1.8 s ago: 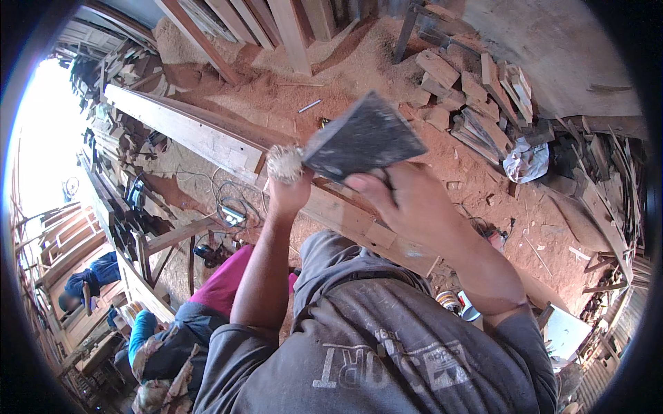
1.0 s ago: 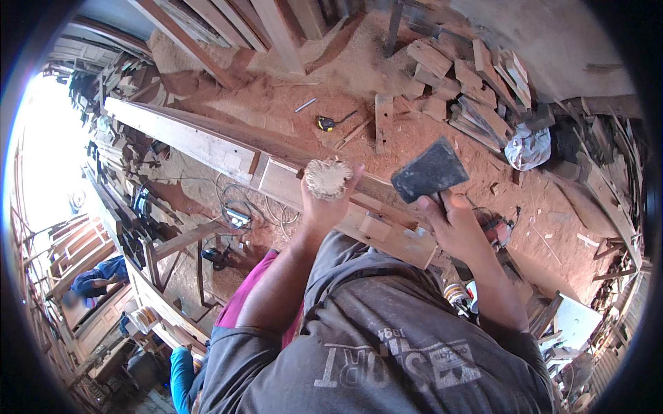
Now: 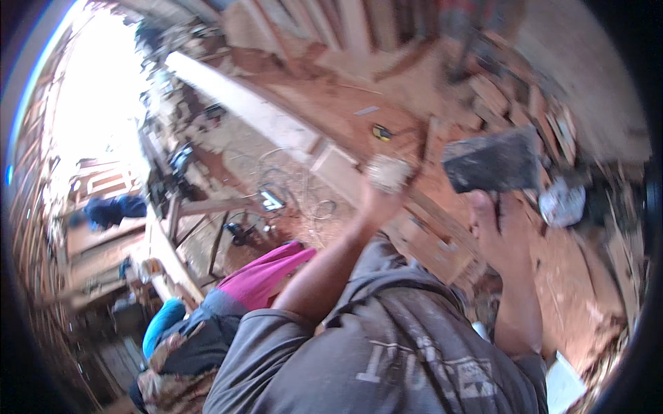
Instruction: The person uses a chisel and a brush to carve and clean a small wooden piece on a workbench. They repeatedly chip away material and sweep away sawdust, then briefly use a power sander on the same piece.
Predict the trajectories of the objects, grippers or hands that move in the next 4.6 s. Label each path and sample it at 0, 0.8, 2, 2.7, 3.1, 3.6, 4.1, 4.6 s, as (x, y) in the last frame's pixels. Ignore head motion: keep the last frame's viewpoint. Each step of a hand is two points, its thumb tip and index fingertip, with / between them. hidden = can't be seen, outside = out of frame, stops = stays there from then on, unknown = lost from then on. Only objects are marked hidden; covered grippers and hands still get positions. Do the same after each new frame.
chisel with frayed wooden handle: (386, 178) (380, 147) (376, 141) (428, 155) (439, 157) (449, 169) (457, 177) (475, 189)
hatchet with dark steel head: (491, 166) (488, 183) (470, 161) (500, 183) (503, 191) (512, 202) (518, 214) (523, 228)
left hand: (411, 175)/(407, 173) (384, 136)/(394, 133) (396, 129)/(392, 136) (449, 158)/(440, 160) (458, 161)/(449, 163) (470, 172)/(461, 171) (477, 180)/(469, 182) (493, 196)/(485, 196)
right hand: (467, 196)/(472, 202) (478, 202)/(479, 214) (459, 186)/(462, 188) (492, 197)/(487, 216) (497, 206)/(491, 224) (506, 215)/(495, 228) (511, 229)/(500, 243) (516, 242)/(505, 251)

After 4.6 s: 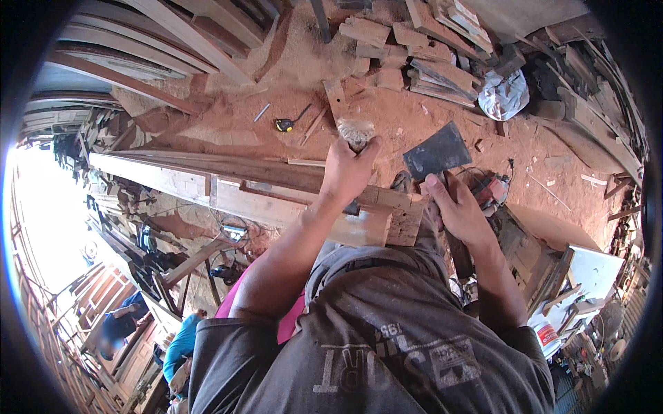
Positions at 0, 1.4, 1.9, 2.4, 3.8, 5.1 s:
chisel with frayed wooden handle: (355, 145) (275, 144) (255, 144) (245, 134) (298, 137) (278, 135)
hatchet with dark steel head: (437, 155) (431, 165) (420, 163) (423, 162) (450, 178) (460, 188)
left hand: (379, 140)/(373, 145) (296, 131)/(293, 139) (277, 129)/(274, 139) (268, 123)/(264, 125) (319, 125)/(318, 132) (307, 126)/(302, 127)
right hand: (432, 176)/(430, 188) (422, 185)/(422, 190) (411, 182)/(414, 194) (419, 179)/(416, 186) (443, 196)/(446, 209) (451, 205)/(450, 214)

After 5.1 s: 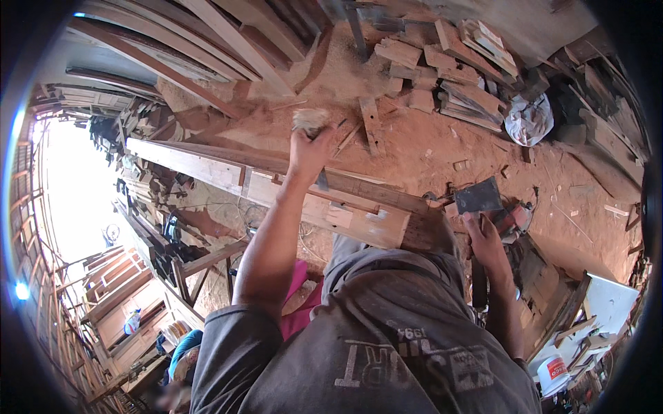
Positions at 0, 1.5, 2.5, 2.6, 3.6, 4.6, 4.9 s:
chisel with frayed wooden handle: (313, 135) (375, 177) (327, 230) (322, 235) (272, 226) (282, 243) (253, 227)
hatchet with dark steel head: (478, 199) (484, 200) (467, 202) (464, 203) (378, 218) (341, 206) (342, 201)
left hand: (339, 129)/(335, 131) (379, 186)/(371, 163) (338, 239)/(328, 203) (333, 245)/(332, 215) (282, 228)/(281, 193) (296, 253)/(287, 240) (271, 231)/(269, 220)
right hand: (468, 214)/(468, 226) (475, 216)/(476, 230) (455, 215)/(456, 223) (452, 219)/(453, 226) (357, 241)/(378, 237) (342, 238)/(363, 212) (342, 229)/(360, 208)

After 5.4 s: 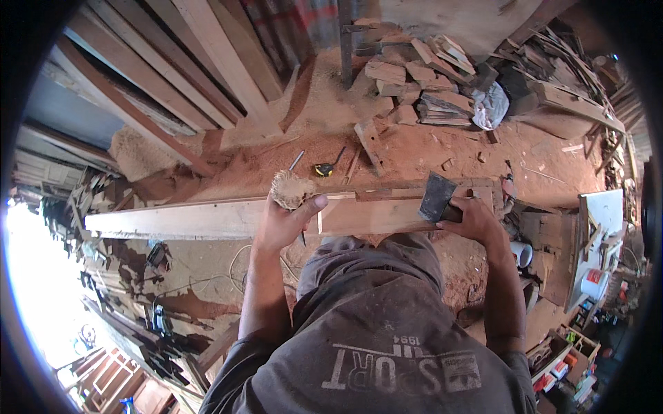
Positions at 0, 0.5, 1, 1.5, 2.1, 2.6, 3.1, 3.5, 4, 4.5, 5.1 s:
chisel with frayed wooden handle: (293, 197) (316, 170) (374, 163) (374, 166) (371, 165) (373, 169) (368, 178) (363, 188) (348, 189) (341, 155) (356, 154)
hatchet with dark steel head: (437, 199) (440, 198) (440, 196) (441, 196) (442, 196) (442, 197) (456, 139) (404, 151) (375, 178) (445, 174) (442, 209)
left hand: (323, 198)/(312, 200) (341, 188)/(332, 175) (397, 187)/(388, 158) (400, 189)/(392, 157) (397, 189)/(387, 156) (396, 194)/(385, 158) (387, 200)/(387, 164) (385, 207)/(397, 162) (374, 202)/(383, 179) (365, 173)/(365, 157) (383, 171)/(375, 162)
right hand: (442, 226)/(455, 211) (436, 226)/(453, 208) (436, 224)/(449, 205) (437, 224)/(451, 204) (436, 224)/(452, 205) (437, 223)/(451, 207) (417, 190)/(430, 169) (379, 204)/(399, 178) (371, 213)/(395, 191) (422, 210)/(429, 211) (431, 235)/(435, 231)

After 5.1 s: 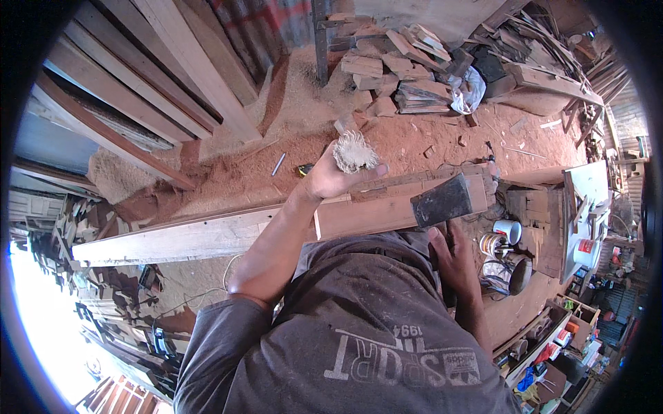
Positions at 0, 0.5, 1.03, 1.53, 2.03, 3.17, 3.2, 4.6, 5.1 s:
chisel with frayed wooden handle: (353, 156) (353, 161) (353, 161) (351, 161) (351, 159) (343, 164) (345, 163) (331, 154) (361, 163)
hatchet with dark steel head: (441, 203) (436, 187) (429, 157) (415, 134) (416, 128) (394, 57) (391, 58) (423, 113) (440, 143)
left hand: (382, 172)/(372, 163) (383, 178)/(370, 169) (378, 179)/(369, 167) (373, 178)/(370, 161) (377, 175)/(374, 164) (374, 178)/(365, 161) (375, 178)/(366, 161) (362, 169)/(355, 159) (385, 182)/(376, 167)
right hand: (434, 230)/(436, 225) (429, 218)/(432, 212) (421, 194)/(426, 192) (410, 176)/(420, 178) (405, 175)/(415, 163) (399, 108)/(409, 87) (395, 111)/(406, 90) (412, 154)/(418, 159) (434, 175)/(431, 182)

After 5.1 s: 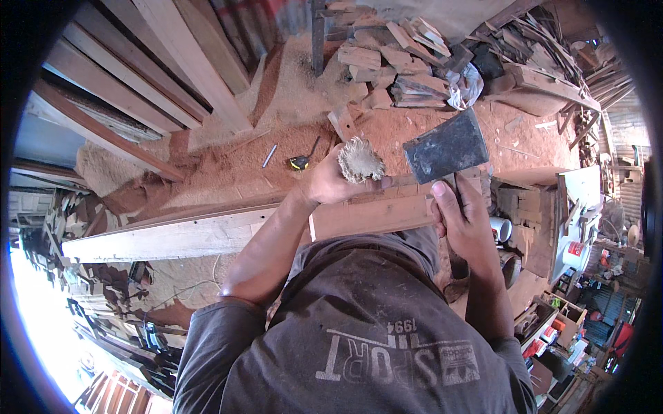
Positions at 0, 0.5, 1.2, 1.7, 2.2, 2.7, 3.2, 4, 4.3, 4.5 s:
chisel with frayed wooden handle: (359, 166) (345, 172) (337, 157) (360, 161) (369, 164) (371, 166) (361, 178) (369, 147) (401, 162) (413, 175)
hatchet with dark steel head: (445, 150) (436, 109) (401, 135) (452, 157) (452, 158) (456, 146) (515, 141) (452, 155) (478, 181) (485, 196)
left hand: (385, 186)/(375, 170) (377, 185)/(368, 170) (368, 178)/(369, 153) (395, 170)/(380, 166) (403, 175)/(386, 172) (403, 176)/(387, 172) (390, 189)/(383, 174) (404, 162)/(389, 151) (430, 191)/(412, 164) (434, 201)/(421, 186)
right hand: (437, 184)/(433, 189) (417, 168)/(424, 165) (397, 183)/(408, 166) (440, 192)/(438, 193) (442, 192)/(440, 194) (445, 183)/(445, 187) (436, 186)/(443, 171) (437, 192)/(435, 189) (464, 202)/(455, 206) (476, 210)/(465, 219)

